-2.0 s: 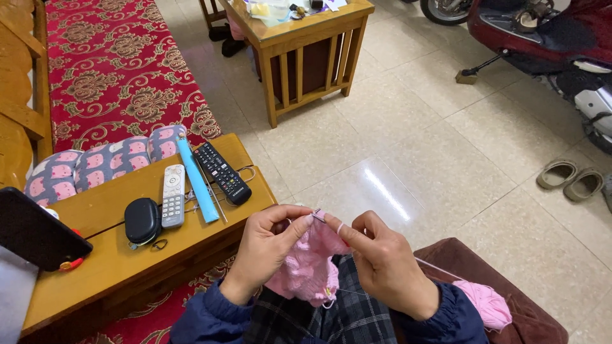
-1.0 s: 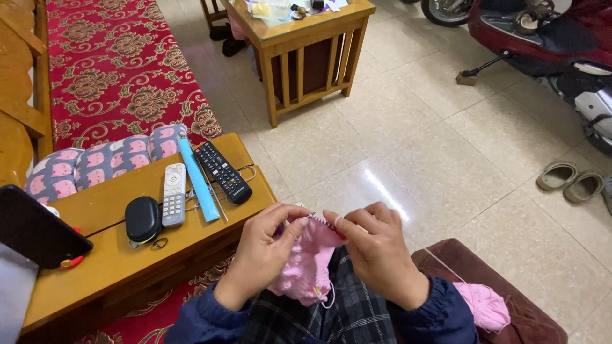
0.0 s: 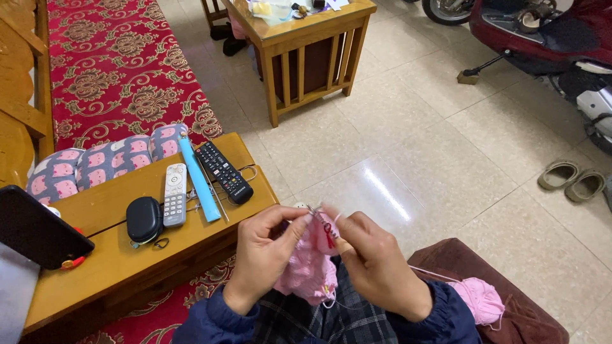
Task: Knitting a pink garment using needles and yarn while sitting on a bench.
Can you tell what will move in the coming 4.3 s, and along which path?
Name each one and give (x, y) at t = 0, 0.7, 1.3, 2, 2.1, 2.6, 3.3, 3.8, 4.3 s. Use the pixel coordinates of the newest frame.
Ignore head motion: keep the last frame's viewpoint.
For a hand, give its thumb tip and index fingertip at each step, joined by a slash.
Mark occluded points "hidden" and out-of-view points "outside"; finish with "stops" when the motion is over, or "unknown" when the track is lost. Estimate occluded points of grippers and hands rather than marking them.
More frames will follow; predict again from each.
pink knitting on needles: (309, 261) (313, 264) (309, 263) (315, 283) (316, 271) (314, 269) (310, 264) (311, 267) (307, 262)
left hand: (311, 222)/(314, 215) (319, 226)/(325, 225) (310, 222)/(318, 215) (331, 247)/(336, 244) (326, 238)/(328, 230) (322, 232)/(329, 230) (315, 225)/(320, 220) (320, 223)/(332, 218) (312, 227)/(319, 228)
right hand: (343, 245)/(324, 206) (360, 231)/(332, 209) (362, 243)/(326, 217) (333, 266)/(325, 214) (338, 260)/(333, 212) (344, 238)/(327, 216) (355, 244)/(329, 218) (345, 241)/(332, 226) (355, 243)/(328, 227)

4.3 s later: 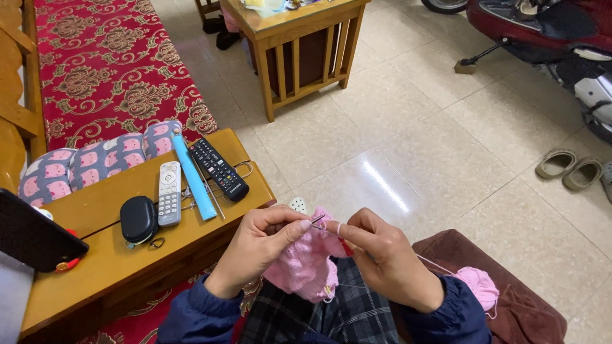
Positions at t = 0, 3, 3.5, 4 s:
pink knitting on needles: (305, 260) hidden hidden (277, 253)
pink yarn ball: (475, 290) (504, 314) (514, 332) (497, 242)
right hand: (354, 240)/(326, 224) (501, 330)/(526, 319) (515, 327)/(545, 343) (512, 253)/(503, 230)

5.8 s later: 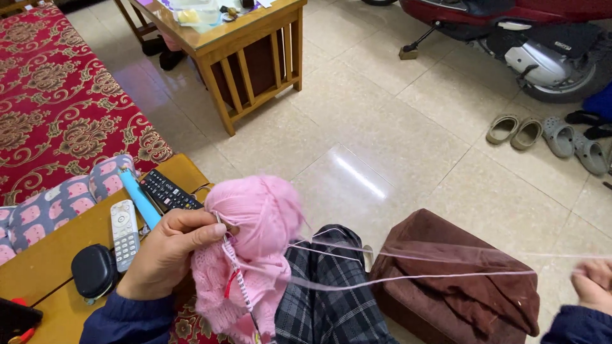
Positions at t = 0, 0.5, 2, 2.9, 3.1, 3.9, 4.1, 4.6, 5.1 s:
pink knitting on needles: (237, 291) (232, 294) (234, 299) (243, 297) (250, 303) (266, 266) (270, 275) (269, 277) (262, 276)
pink yarn ball: (254, 216) (247, 210) (252, 213) (292, 239) (303, 241) (474, 249) (455, 242) (454, 252) (454, 252)
left hand: (225, 232)/(232, 229) (213, 232)/(220, 229) (214, 234)/(219, 236) (264, 253)/(271, 253) (277, 256)/(283, 257) (237, 230)/(246, 234) (270, 231)/(277, 234) (278, 223)/(282, 229) (272, 221)/(282, 216)
right hand: outside (521, 235)/(533, 225) unknown

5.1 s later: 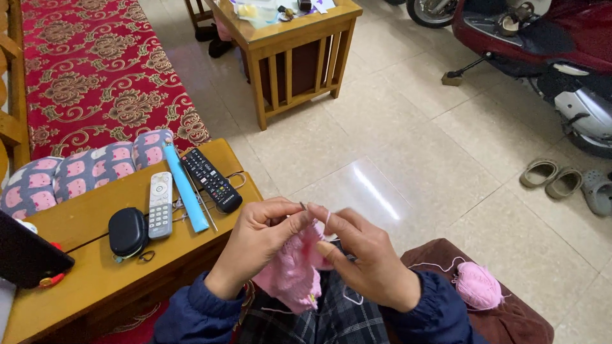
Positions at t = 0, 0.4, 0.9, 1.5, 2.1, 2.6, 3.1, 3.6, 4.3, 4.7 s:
pink knitting on needles: (292, 268) (291, 278) (289, 290) (294, 278) (294, 276) (295, 278) (294, 281) (300, 282) (298, 279) (300, 276)
left hand: (311, 217)/(320, 215) (319, 239)/(324, 237) (323, 254)/(317, 257) (306, 235)/(310, 225) (301, 235)/(310, 229) (306, 240)/(312, 237) (305, 247)/(311, 245) (311, 247)/(316, 237) (303, 237)/(309, 229) (302, 232)/(305, 222)
right hand: (322, 250)/(314, 209) (329, 247)/(314, 217) (329, 262)/(307, 230) (338, 248)/(324, 211) (348, 245)/(332, 224) (338, 257)/(322, 228) (345, 258)/(325, 235) (344, 257)/(324, 227) (355, 257)/(323, 236) (341, 260)/(318, 229)

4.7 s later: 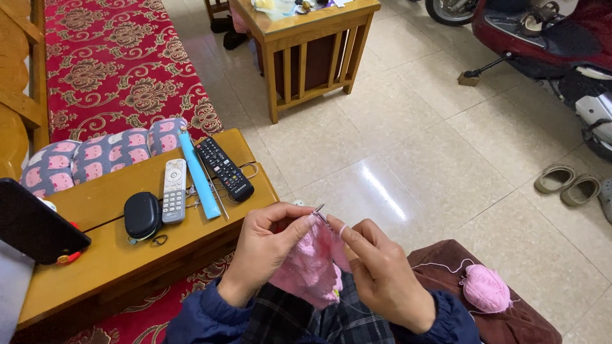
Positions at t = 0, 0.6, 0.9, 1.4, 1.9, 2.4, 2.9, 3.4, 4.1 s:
pink knitting on needles: (312, 265) (311, 264) (318, 268) (311, 269) (307, 266) (306, 267) (308, 264) (318, 283) (314, 271)
left hand: (315, 221)/(318, 212) (312, 222)/(315, 211) (323, 225)/(326, 218) (320, 228)/(326, 212) (317, 222)/(326, 221) (319, 232)/(328, 227) (312, 220)/(319, 217) (337, 248)/(344, 243) (327, 232)/(332, 234)
right hand: (352, 251)/(331, 220) (358, 254)/(330, 221) (350, 247)/(344, 207) (342, 253)/(339, 207) (356, 243)/(333, 214) (352, 242)/(336, 210) (363, 252)/(330, 220) (336, 260)/(336, 208) (359, 243)/(334, 217)

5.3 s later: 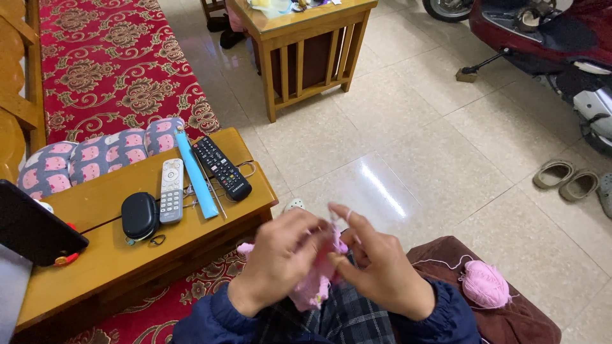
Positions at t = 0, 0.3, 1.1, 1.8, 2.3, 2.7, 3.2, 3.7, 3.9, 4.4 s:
pink knitting on needles: (317, 271) (309, 262) (312, 261) (310, 258) (310, 260) (307, 260) (317, 280) (313, 261) (313, 262) (308, 258)
left hand: (326, 237)/(328, 231) (312, 217)/(318, 216) (315, 217)/(318, 213) (313, 215)/(318, 212) (318, 221)/(327, 216) (308, 215)/(314, 210) (331, 242)/(338, 237) (315, 217)/(322, 216) (322, 225)/(328, 220) (310, 216)/(315, 210)
right hand: (335, 258)/(330, 209) (355, 236)/(331, 212) (358, 248)/(329, 212) (353, 241)/(329, 212) (348, 235)/(336, 203) (357, 244)/(324, 216) (331, 256)/(331, 204) (353, 236)/(332, 208) (350, 236)/(334, 207) (358, 242)/(327, 214)

